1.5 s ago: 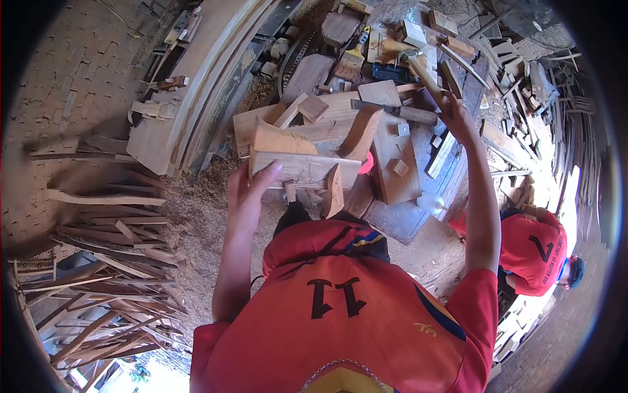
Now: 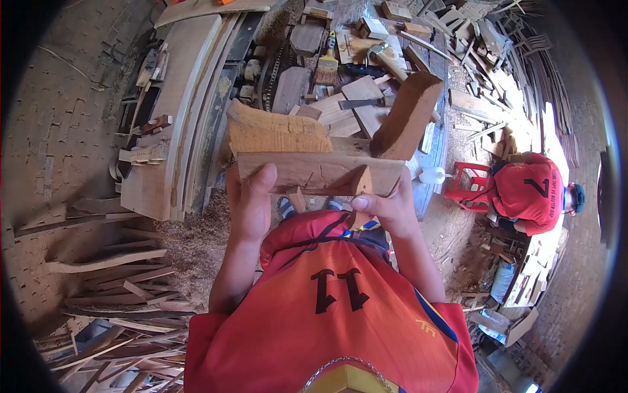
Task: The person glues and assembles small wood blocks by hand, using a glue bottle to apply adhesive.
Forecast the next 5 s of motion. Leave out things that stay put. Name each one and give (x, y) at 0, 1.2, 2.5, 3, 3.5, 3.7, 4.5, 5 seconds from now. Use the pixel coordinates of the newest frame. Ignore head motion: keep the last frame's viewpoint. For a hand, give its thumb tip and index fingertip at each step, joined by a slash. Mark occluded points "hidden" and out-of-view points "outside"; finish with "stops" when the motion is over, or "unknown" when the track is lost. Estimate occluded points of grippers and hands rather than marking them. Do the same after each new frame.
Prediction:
wooden assembly with curved legs: (319, 165) (303, 141) (329, 178) (324, 170) (345, 185) (348, 184) (349, 185) (344, 188)
left hand: (264, 171)/(271, 140) (322, 160)/(299, 140) (330, 171)/(326, 143) (330, 183)/(325, 157) (350, 198)/(354, 175) (352, 198)/(356, 176) (337, 202)/(340, 159) (342, 196)/(348, 168)
right hand: (350, 203)/(349, 167) (332, 170)/(343, 121) (375, 158)/(338, 154) (342, 194)/(347, 160) (359, 198)/(365, 172) (359, 196)/(364, 172) (366, 203)/(376, 170) (364, 201)/(371, 168)

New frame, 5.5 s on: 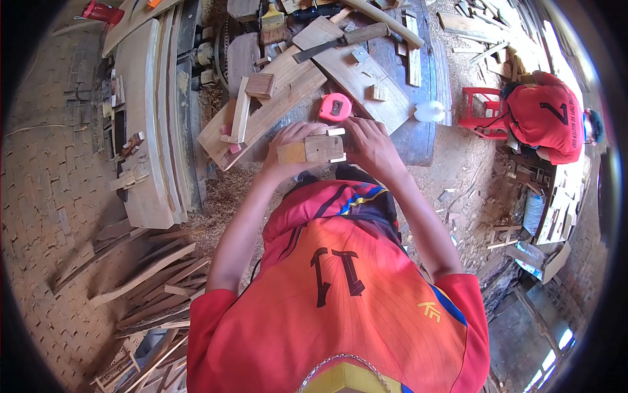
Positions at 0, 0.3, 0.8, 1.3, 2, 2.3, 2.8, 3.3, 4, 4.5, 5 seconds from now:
small pale wood block: (379, 93) (379, 93) (379, 93) (379, 93) (379, 93) (379, 93) (379, 93) (379, 93) (379, 93) (381, 120) (356, 146)
left hand: (324, 159)/(323, 127) (324, 158)/(321, 127) (325, 157)/(322, 127) (324, 158)/(323, 125) (311, 168)/(291, 123) (304, 174)/(273, 131) (305, 178)/(269, 145) (300, 176)/(270, 155) (288, 185)/(278, 172) (257, 192)/(255, 172) (256, 185)/(255, 166)
right hand: (351, 154)/(347, 119) (350, 155)/(346, 120) (353, 155)/(347, 122) (355, 160)/(359, 125) (368, 155)/(369, 129) (370, 143)/(366, 120) (370, 125)/(361, 106) (372, 136)/(363, 116) (384, 107)/(391, 84) (393, 139)/(377, 137) (348, 173)/(360, 147)

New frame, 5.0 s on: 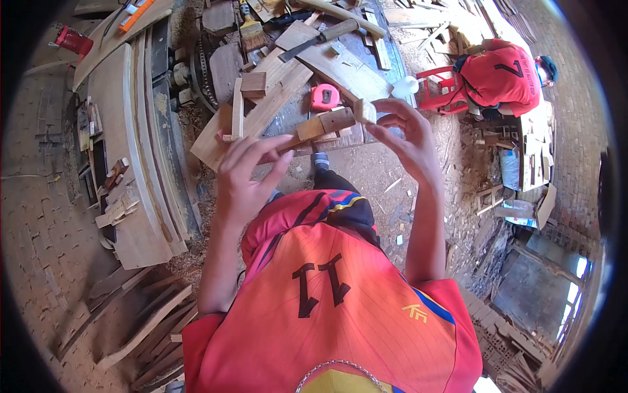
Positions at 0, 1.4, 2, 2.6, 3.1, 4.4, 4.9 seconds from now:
small pale wood block: (365, 112) (353, 122) (353, 117) (352, 118) (356, 120) stops
white plastic glue bottle: (404, 87) (404, 87) (404, 87) (405, 87) (421, 108) hidden (420, 255)
left hand: (287, 157)/(286, 135) (353, 133)/(353, 96) (353, 131)/(356, 102) (352, 127)/(358, 99) (354, 129)/(370, 102) (354, 141)/(365, 122) (353, 131)/(362, 115)
right hand: (371, 129)/(373, 108) (373, 131)/(368, 105) (386, 131)/(387, 95) (396, 96)/(413, 84) (414, 118)/(427, 100) unknown

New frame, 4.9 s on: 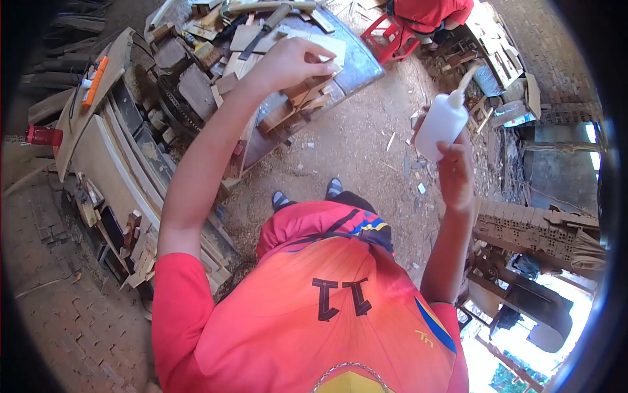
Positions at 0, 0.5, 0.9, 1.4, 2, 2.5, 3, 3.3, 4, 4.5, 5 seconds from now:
small pale wood block: (331, 67) (333, 64) (335, 63) (333, 60) (334, 58) (332, 57) (327, 60) (326, 60) (327, 61) (326, 60) (317, 49)
white plastic glue bottle: (442, 126) (365, 148) (353, 133) (324, 93) (322, 52) (315, 44) (312, 52) (312, 57) (295, 59) (308, 57) (341, 59)
left hand: (330, 69)/(331, 57) (335, 67)/(336, 59) (332, 63)/(337, 60) (333, 55)/(333, 59) (333, 56)/(335, 59) (331, 54)/(331, 58) (331, 54)/(329, 58) (331, 53)/(329, 57) (332, 54)/(330, 58) (327, 53)/(330, 58) (320, 38)/(323, 49)
right hand: (441, 144)/(433, 105) (369, 152)/(361, 137) (357, 144)/(336, 140) (330, 113)/(314, 116) (342, 76)/(304, 94) (354, 70)/(303, 86) (368, 78)/(307, 84) (372, 77)/(307, 92) (324, 77)/(294, 103) (344, 71)/(311, 106) (379, 65)/(348, 95)

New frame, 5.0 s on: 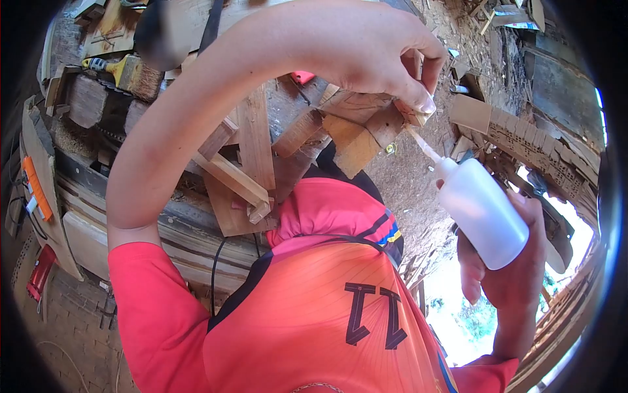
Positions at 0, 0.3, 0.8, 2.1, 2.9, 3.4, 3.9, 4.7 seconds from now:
small pale wood block: (417, 111) (409, 108) (408, 108) hidden (409, 106) (401, 99) (401, 97) (419, 110)
white plastic glue bottle: (482, 213) (501, 196) (506, 189) (475, 195) (490, 201) (501, 164) (488, 184) (483, 196)
left hand: (439, 106)/(415, 90) (430, 96)/(414, 86) (413, 90)/(402, 84) (411, 100)/(395, 85) (425, 90)/(410, 85) (410, 77)/(408, 80) (417, 76)/(412, 75) (423, 103)/(413, 88)
right hand: (512, 180)/(448, 187) (525, 162)/(460, 174) (523, 154)/(469, 171) (507, 161)/(481, 163) (462, 224)/(518, 173) (509, 154)/(538, 124) (479, 195)/(526, 154) (459, 217)/(518, 180)

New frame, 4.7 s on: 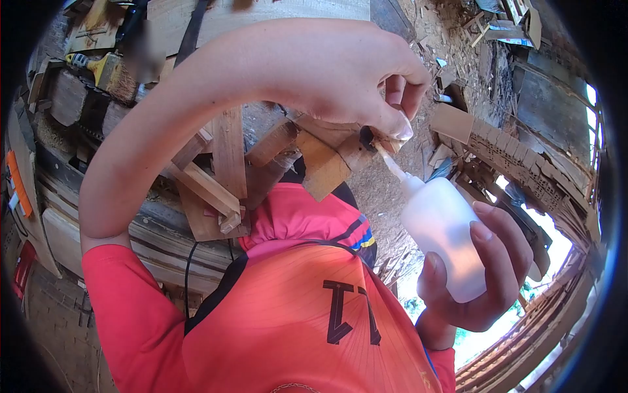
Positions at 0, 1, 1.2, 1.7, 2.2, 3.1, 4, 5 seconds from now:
small pale wood block: (394, 138) (399, 135) (399, 134) (398, 131) (407, 140) (412, 141) (425, 146) (415, 141)
white plastic glue bottle: (447, 238) (442, 244) (444, 245) (442, 250) (441, 255) (446, 252) (469, 214) (486, 204)
left hand: (399, 132)/(391, 113) (416, 147)/(392, 117) (415, 142)/(389, 114) (406, 141)/(394, 90) (442, 176)/(418, 90) (443, 180)/(421, 81) (460, 178)/(410, 69) (441, 174)/(393, 64)
right hand: (421, 255)/(486, 226) (410, 260)/(479, 232) (414, 259)/(480, 233) (412, 257)/(477, 233) (412, 258)/(474, 240) (405, 259)/(464, 245) (445, 226)/(487, 205) (477, 204)/(506, 175)

